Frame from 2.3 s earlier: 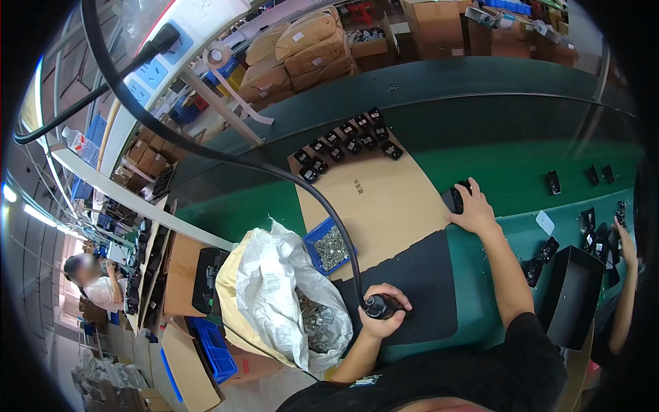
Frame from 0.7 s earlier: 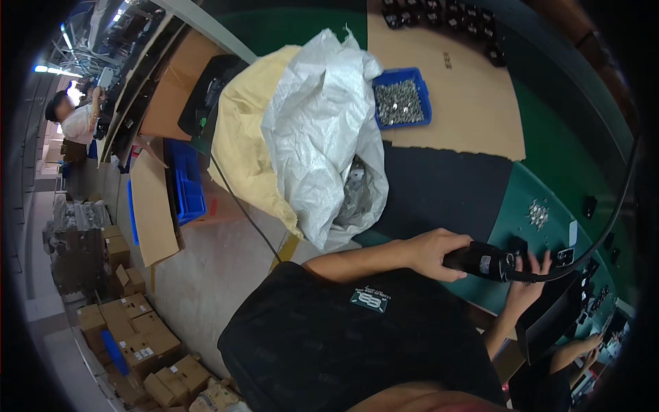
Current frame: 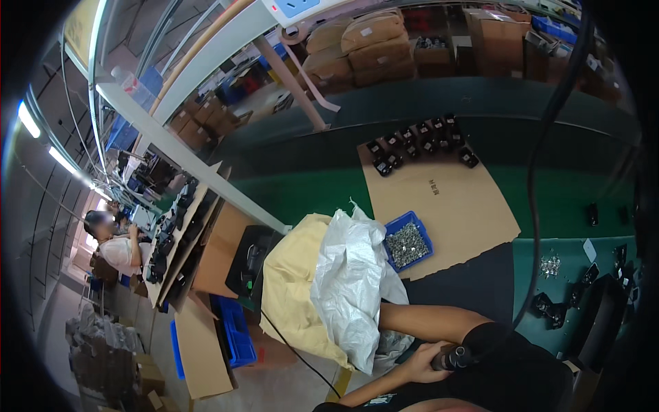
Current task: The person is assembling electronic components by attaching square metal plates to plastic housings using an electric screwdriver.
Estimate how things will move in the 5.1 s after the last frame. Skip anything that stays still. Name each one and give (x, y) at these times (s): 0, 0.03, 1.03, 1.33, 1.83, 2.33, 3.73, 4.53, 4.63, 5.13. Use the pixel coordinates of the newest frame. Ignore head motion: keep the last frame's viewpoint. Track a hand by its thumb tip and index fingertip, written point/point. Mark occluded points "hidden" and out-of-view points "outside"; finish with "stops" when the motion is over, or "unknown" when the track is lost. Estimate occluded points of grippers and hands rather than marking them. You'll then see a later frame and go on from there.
black electric screwdriver: (453, 357) (452, 355) (463, 350) (463, 348) (470, 355) (470, 365) (479, 376) (488, 367) stops
left hand: (451, 368)/(459, 343) (449, 367)/(456, 342) (459, 367)/(468, 339) (454, 367)/(464, 341) (456, 370)/(469, 345) (457, 375)/(468, 352) (456, 393)/(468, 368) (464, 388)/(479, 362) (464, 387)/(479, 361) (468, 383)/(470, 363)
right hand: (350, 296)/(334, 286) (348, 296)/(332, 286) (358, 321)/(351, 316) (360, 324)/(354, 319) (357, 339)/(355, 336) (343, 332)/(334, 321) (351, 318)/(339, 286) (377, 351)/(365, 333) (374, 350)/(363, 331) (380, 347)/(384, 336)

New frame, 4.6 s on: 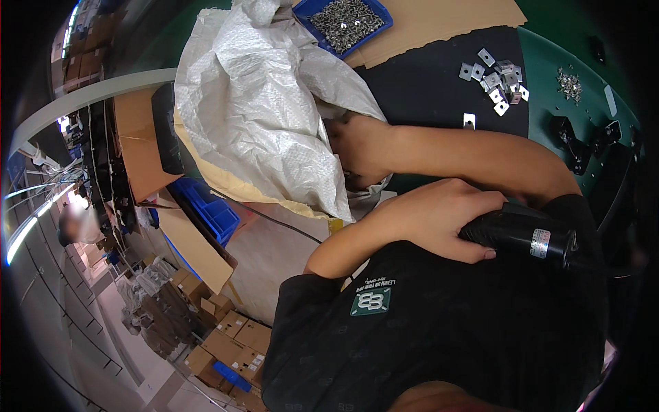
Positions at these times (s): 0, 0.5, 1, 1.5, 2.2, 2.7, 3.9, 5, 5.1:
black electric screwdriver: (515, 233) (514, 228) (516, 210) (527, 220) (524, 222) (522, 216) (531, 226) (443, 253) (448, 259)
bunch of square metal plates: (498, 81) (498, 81) (498, 81) (498, 81) (498, 81) (498, 81) (455, 98) (452, 72) (452, 72)
left hand: (482, 257)/(500, 217) (488, 254)/(488, 219) (489, 238)/(487, 205) (499, 241)/(504, 206) (495, 248)/(514, 205) (494, 244)/(511, 199) (497, 250)/(513, 203) (418, 275)/(429, 227) (421, 277)/(433, 231)
right hand: (350, 183)/(329, 158) (357, 178)/(359, 160) (373, 153)/(370, 137) (422, 93)/(418, 81) (355, 190)/(342, 182) (357, 187)/(359, 178) (439, 96)/(433, 86) (259, 133)/(232, 118) (258, 136)/(231, 120)

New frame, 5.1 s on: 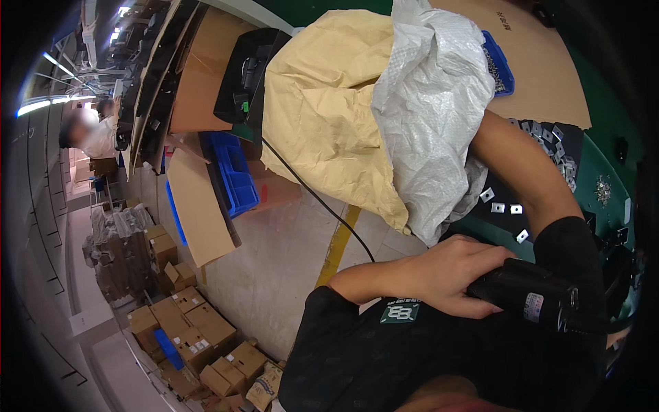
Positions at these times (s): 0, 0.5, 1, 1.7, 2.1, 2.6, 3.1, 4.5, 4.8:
black electric screwdriver: (518, 290) (525, 317) (541, 302) (546, 300) (546, 305) (553, 302) (557, 301) (549, 311) (540, 317)
bunch of square metal plates: (546, 150) (546, 150) (546, 150) (546, 150) (546, 150) (546, 150) (546, 150) (536, 163) (529, 158)
left hand: (489, 304)/(512, 265) (499, 317)/(529, 283) (510, 317)/(537, 278) (517, 312)/(545, 273) (520, 303)/(547, 274) (531, 300)/(551, 270) (532, 298)/(554, 268) (520, 317)/(544, 284) (515, 318)/(538, 292)
right hand: (361, 124)/(339, 95) (404, 183)/(389, 144) (407, 193)/(391, 155) (414, 193)/(402, 163) (415, 192)/(407, 172) (427, 201)/(419, 189) (447, 210)/(436, 194) (475, 193)/(482, 157) (552, 169)/(574, 153)

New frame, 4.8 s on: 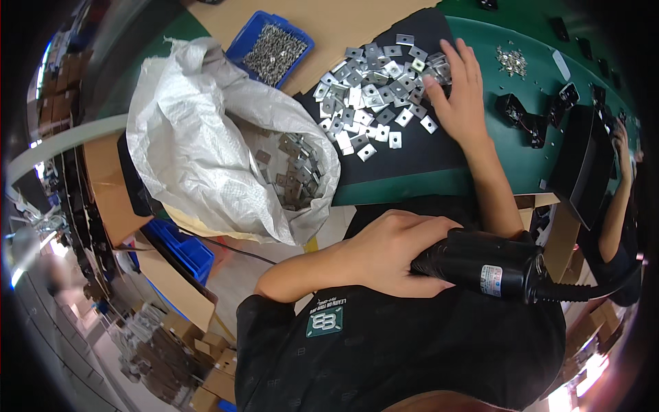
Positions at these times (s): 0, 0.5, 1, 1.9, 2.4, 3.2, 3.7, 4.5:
black electric screwdriver: (474, 263) (472, 260) (462, 244) (441, 188) (437, 195) (434, 200) (435, 206) (504, 209)
brown cardboard sheet: (335, 23) (335, 23) (335, 23) outside outside outside outside outside
bunch of square metal plates: (376, 93) (360, 97) (359, 102) (364, 104) stops
left hand: (436, 277)/(455, 235) (446, 280)/(468, 232) (443, 271)/(457, 223) (434, 225)/(426, 195) (429, 232)/(427, 194) (427, 238)/(420, 205) (428, 243)/(421, 213) (467, 237)/(482, 189)
right hand: (421, 81)/(437, 47) (360, 130)/(365, 84) (370, 108)/(370, 64) outside outside outside outside (480, 249)/(466, 187)

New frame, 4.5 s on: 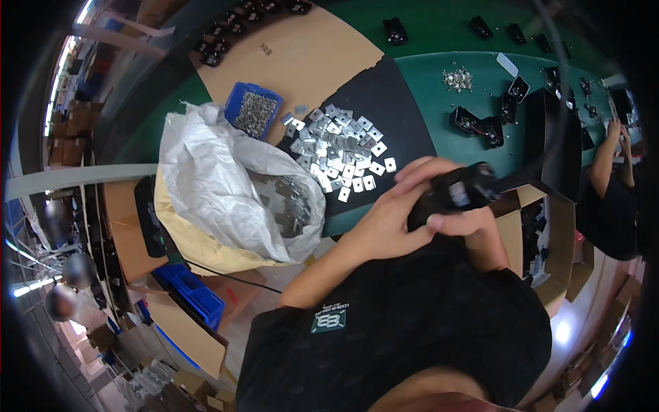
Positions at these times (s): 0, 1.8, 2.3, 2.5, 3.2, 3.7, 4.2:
black electric screwdriver: (453, 194) (508, 120) (508, 113) (508, 113) (500, 38) stops
black plastic housing with red wire: (394, 31) (378, 35) (373, 36) (383, 86) (393, 102) (392, 96) (395, 87)
left hand: (432, 231)/(435, 188) (371, 38)/(364, 36) (368, 37)/(365, 32) (379, 87)/(376, 76) (390, 99)/(383, 90) (393, 104)/(381, 84) (397, 110)/(388, 88)
right hand: (433, 227)/(409, 183) (487, 123)/(498, 97) (485, 117)/(497, 94) (491, 115)/(499, 95) (478, 30)/(493, 18) (472, 31)/(491, 21) (478, 33)/(495, 22)

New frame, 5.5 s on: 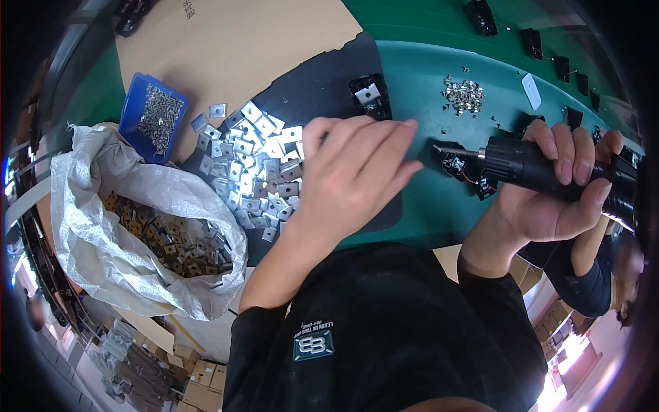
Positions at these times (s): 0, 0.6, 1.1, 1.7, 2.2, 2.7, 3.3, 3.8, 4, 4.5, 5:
black electric screwdriver: (551, 173) (537, 179) (521, 162) (493, 84) (479, 75) (512, 112) (498, 160) (523, 164) (541, 187) (557, 184) (536, 141)
black plastic housing with red wire: (370, 97) (370, 97) (370, 97) (377, 104) (378, 105) (379, 103) outside outside stops
single square metal plate: hidden hidden hidden hidden hidden hidden hidden hidden hidden (287, 137) (333, 120)
left hand: (405, 163)/(406, 128) (416, 176)/(420, 157) (413, 174)/(410, 144) (382, 131)/(374, 74) (386, 128)/(377, 75) (386, 133)/(373, 71) outside outside (351, 62)/(327, 43) (285, 148)/(285, 129) (329, 125)/(324, 119)
right hand: (606, 199)/(617, 132) (601, 227)/(611, 126) (580, 207)/(603, 127) (464, 62)/(503, 22) (445, 58)/(486, 18) (501, 111)/(543, 56) (471, 169)/(491, 117) (512, 191)/(504, 117) (552, 214)/(555, 154) (575, 200)/(593, 166) (527, 130)/(538, 102)

